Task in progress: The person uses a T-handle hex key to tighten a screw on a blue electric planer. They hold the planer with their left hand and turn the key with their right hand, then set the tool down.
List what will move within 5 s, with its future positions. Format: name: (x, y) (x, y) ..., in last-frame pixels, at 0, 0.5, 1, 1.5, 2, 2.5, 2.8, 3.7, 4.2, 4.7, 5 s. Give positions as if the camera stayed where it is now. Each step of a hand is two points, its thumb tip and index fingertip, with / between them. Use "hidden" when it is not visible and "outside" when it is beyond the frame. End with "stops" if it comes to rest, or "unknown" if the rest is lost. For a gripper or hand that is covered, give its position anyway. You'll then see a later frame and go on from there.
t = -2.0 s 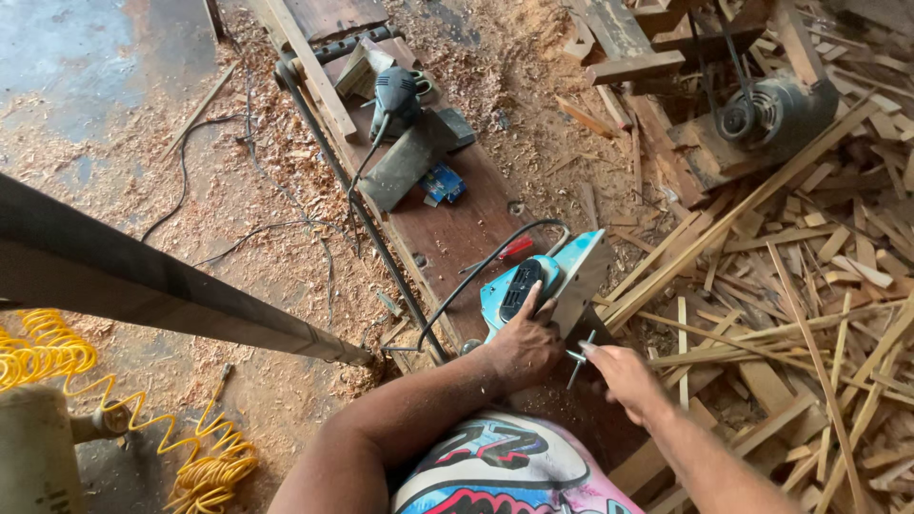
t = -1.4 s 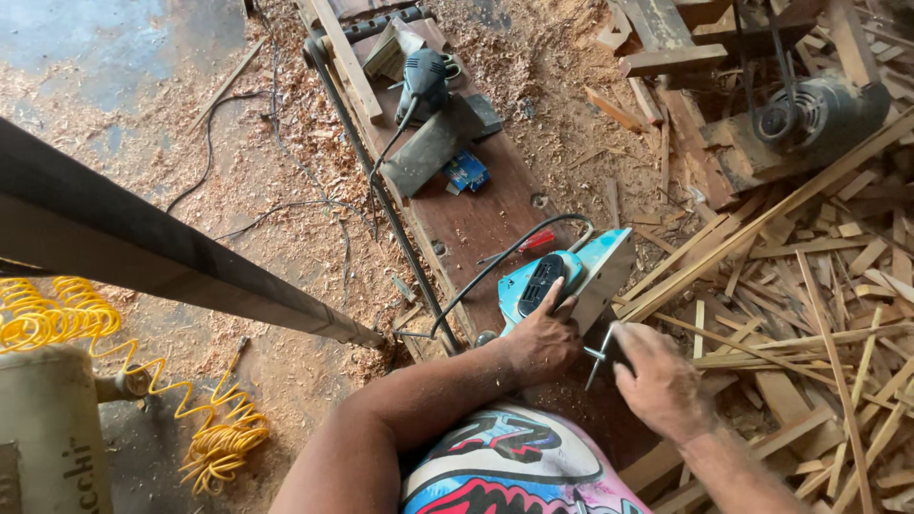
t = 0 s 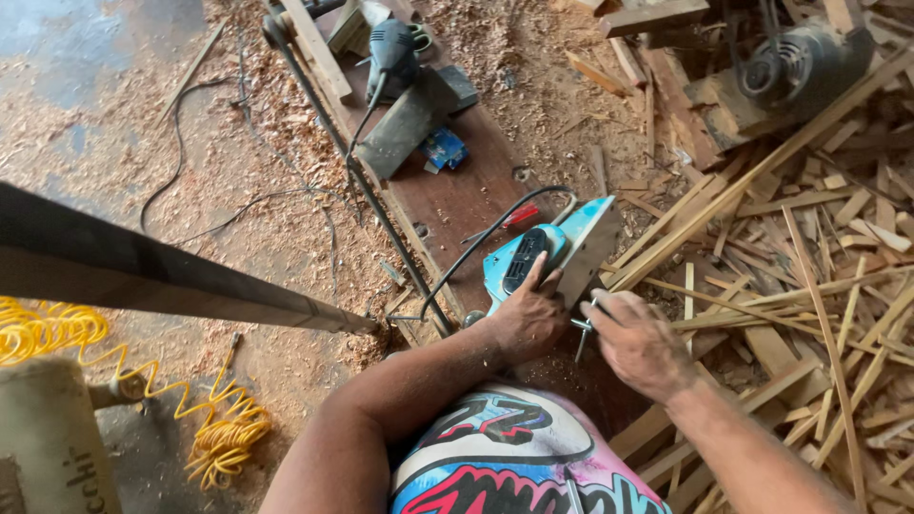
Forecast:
metal T-handle hex key: (586, 327) (573, 336) (563, 330) (573, 324) (592, 318) (593, 321) (587, 322) (569, 351) (563, 369) (565, 369) (551, 373)
left hand: (549, 333)/(555, 315) (535, 339)/(538, 321) (535, 341)/(539, 319) (540, 335)/(540, 320) (558, 326)/(557, 315) (560, 326)/(559, 316) (559, 328)/(563, 314) (521, 301)/(532, 263) (521, 305)/(519, 254) (519, 310)/(522, 259) (514, 310)/(519, 259)
right hand: (605, 333)/(594, 313) (573, 344)/(575, 316) (566, 333)/(564, 321) (575, 331)/(580, 327) (589, 326)/(594, 316) (599, 308)/(590, 302) (604, 348)/(592, 303) (576, 350)/(577, 356) (566, 349)/(558, 340) (562, 354)/(558, 348) (551, 359)/(549, 352)

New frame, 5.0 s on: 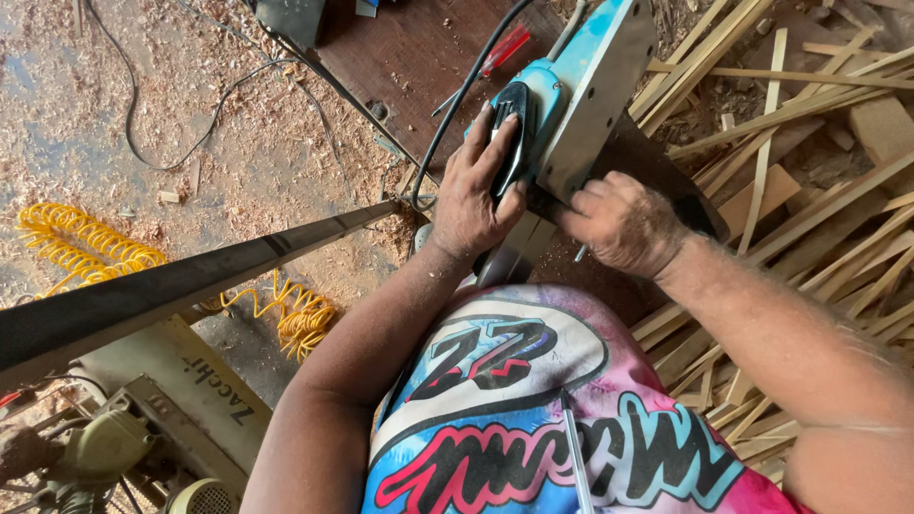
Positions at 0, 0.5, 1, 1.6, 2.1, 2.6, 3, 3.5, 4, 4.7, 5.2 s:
blue electric planer: (551, 136) (542, 133) (544, 135) (539, 133) (532, 128) (530, 136) (537, 136) (545, 139) (542, 125) (535, 134) (531, 135)
metal T-handle hex key: (583, 246) (576, 236) (580, 211) (577, 227) (569, 197) (580, 195) (582, 216) (576, 223) (587, 201) (561, 203) (552, 203)
left hand: (519, 188)/(509, 120) (519, 182)/(509, 117) (519, 174)/(507, 114) (516, 174)/(503, 113) (514, 175)/(500, 111) (507, 174)/(495, 112) (509, 169)/(496, 112) (516, 175)/(511, 119) (512, 171)/(505, 114) (510, 175)/(500, 122) (511, 179)/(494, 120)
right hand: (581, 229)/(576, 222) (557, 216)/(574, 215) (568, 210)/(577, 207) (568, 207)/(566, 208) (549, 179)/(556, 184) (572, 202)/(576, 196) (585, 213)/(566, 206) (561, 213)/(570, 210) (581, 171)/(588, 188) (549, 200)/(547, 189) (538, 194)/(550, 193)

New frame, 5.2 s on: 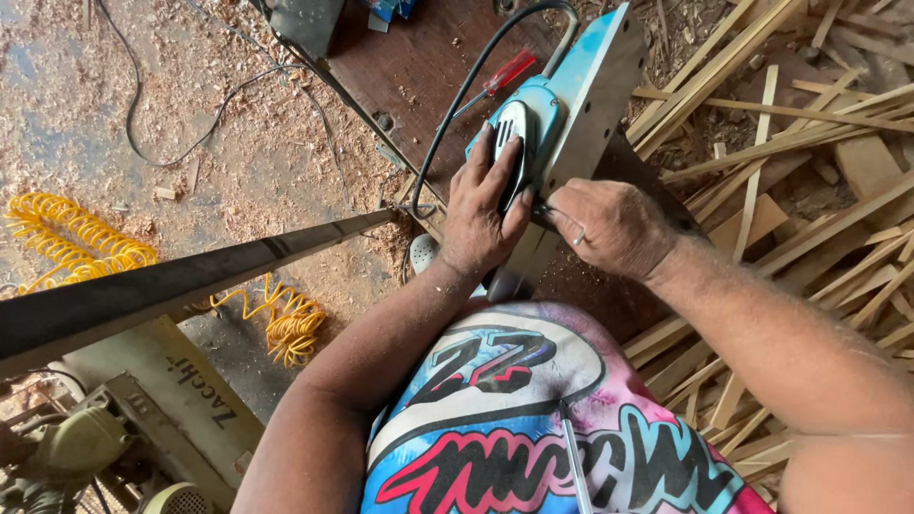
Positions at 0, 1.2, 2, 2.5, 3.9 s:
blue electric planer: (550, 154) (545, 158) (547, 152) (543, 148) (531, 144)
metal T-handle hex key: (568, 223) (587, 227) (589, 246) (584, 221) (570, 214)
left hand: (527, 196)/(514, 138) (520, 194)/(511, 136) (523, 194)/(512, 135) (517, 195)/(513, 134) (513, 180)/(498, 126)
right hand: (555, 212)/(567, 213) (580, 227)/(576, 217) (584, 231)/(577, 226) (577, 226)/(571, 212) (557, 213)/(556, 198)

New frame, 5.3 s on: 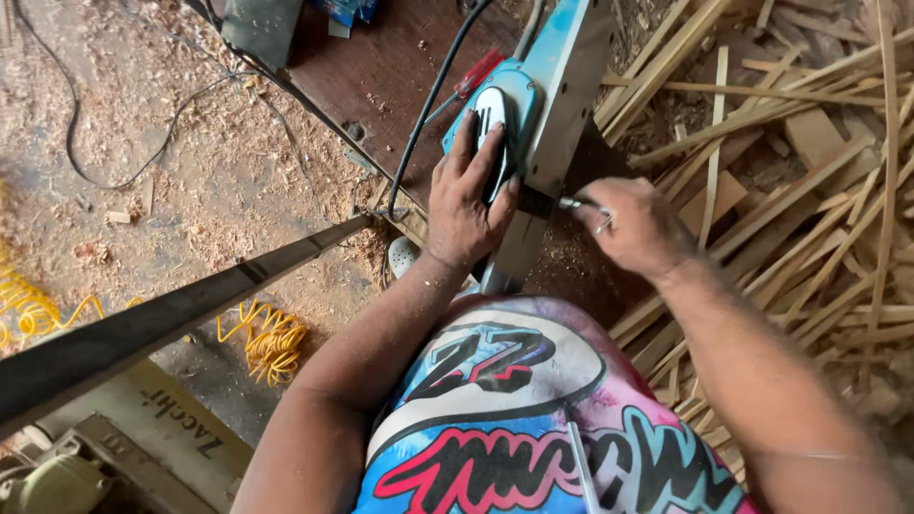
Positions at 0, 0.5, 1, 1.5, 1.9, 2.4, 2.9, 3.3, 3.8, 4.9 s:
blue electric planer: (531, 144) (543, 146) (547, 130) (548, 133) (547, 139) (540, 133) (537, 131) (541, 136) (531, 139) (520, 140)
metal T-handle hex key: (588, 210) (595, 237) (595, 236) (586, 217) (588, 234) (584, 206) (578, 205) (578, 194) (566, 200) (560, 189)
right hand: (578, 211)/(583, 209) (581, 222)/(573, 216) (572, 213)/(587, 208) (577, 219)/(585, 211) (577, 214)/(573, 207) (560, 184)/(584, 195) (571, 210)/(578, 202) (561, 197)/(562, 194) (577, 204)/(565, 187) (563, 184)/(567, 178)

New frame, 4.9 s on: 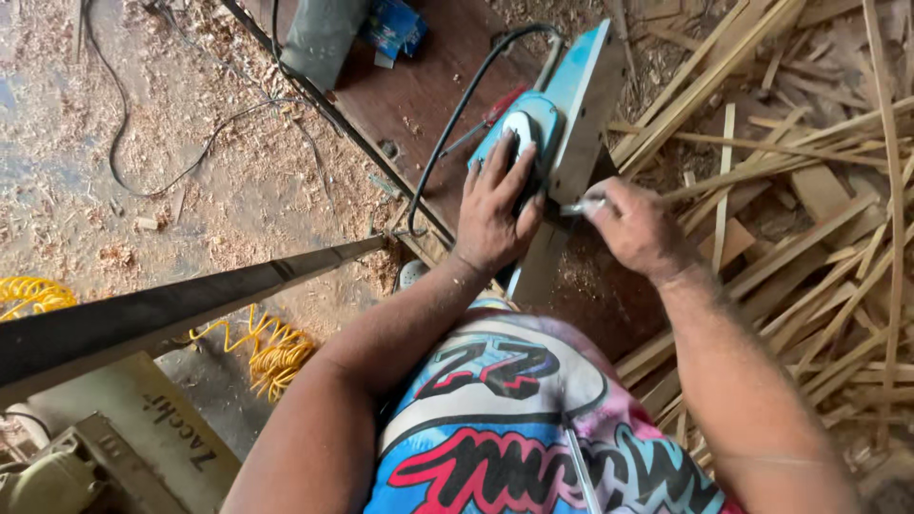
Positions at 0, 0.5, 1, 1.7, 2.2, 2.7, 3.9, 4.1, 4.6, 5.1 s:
blue electric planer: (550, 160) (558, 161) (556, 164) (543, 167) (548, 160) (551, 163) (565, 158) (563, 156) (562, 146) (563, 155)
metal T-handle hex key: (583, 208) (580, 209) (574, 202) (568, 206) (577, 205) (589, 209) (595, 205) (598, 204) (592, 191) (616, 189)
right hand: (586, 203)/(589, 200) (578, 204)/(578, 200) (593, 180)/(579, 193) (574, 187)/(565, 195) (577, 205)/(568, 195) (596, 242)/(581, 202) (598, 227)/(589, 196) (602, 226)/(588, 200) (594, 199)/(588, 186) (624, 189)/(622, 190)

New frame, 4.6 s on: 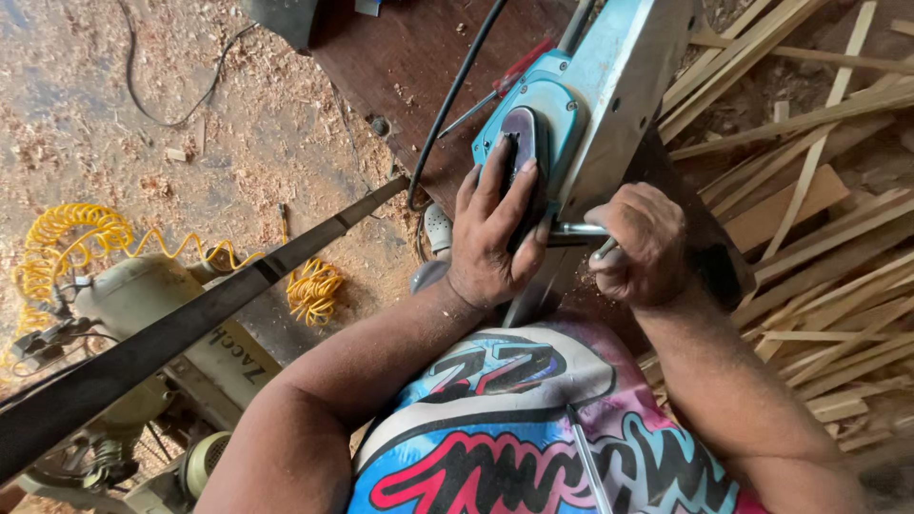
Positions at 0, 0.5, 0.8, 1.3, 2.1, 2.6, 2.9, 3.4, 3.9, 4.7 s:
metal T-handle hex key: (596, 236) (632, 221) (625, 229) (629, 233) (627, 238) (595, 252) (594, 240) (585, 227) (577, 226) (612, 222)
left hand: (539, 223)/(530, 159) (541, 221)/(528, 161) (545, 215)/(529, 155) (543, 214)/(529, 156) (544, 219)/(527, 154) (543, 215)/(527, 153) (544, 215)/(527, 152) (537, 216)/(518, 153) (538, 214)/(519, 143) (540, 213)/(523, 150)
right hand: (593, 259)/(595, 219) (642, 223)/(640, 222) (630, 230)/(633, 226) (629, 246)/(623, 226) (607, 245)/(623, 229) (592, 253)/(591, 246) (590, 248)/(590, 228) (588, 239)/(592, 220) (578, 233)/(585, 227) (604, 230)/(613, 222)

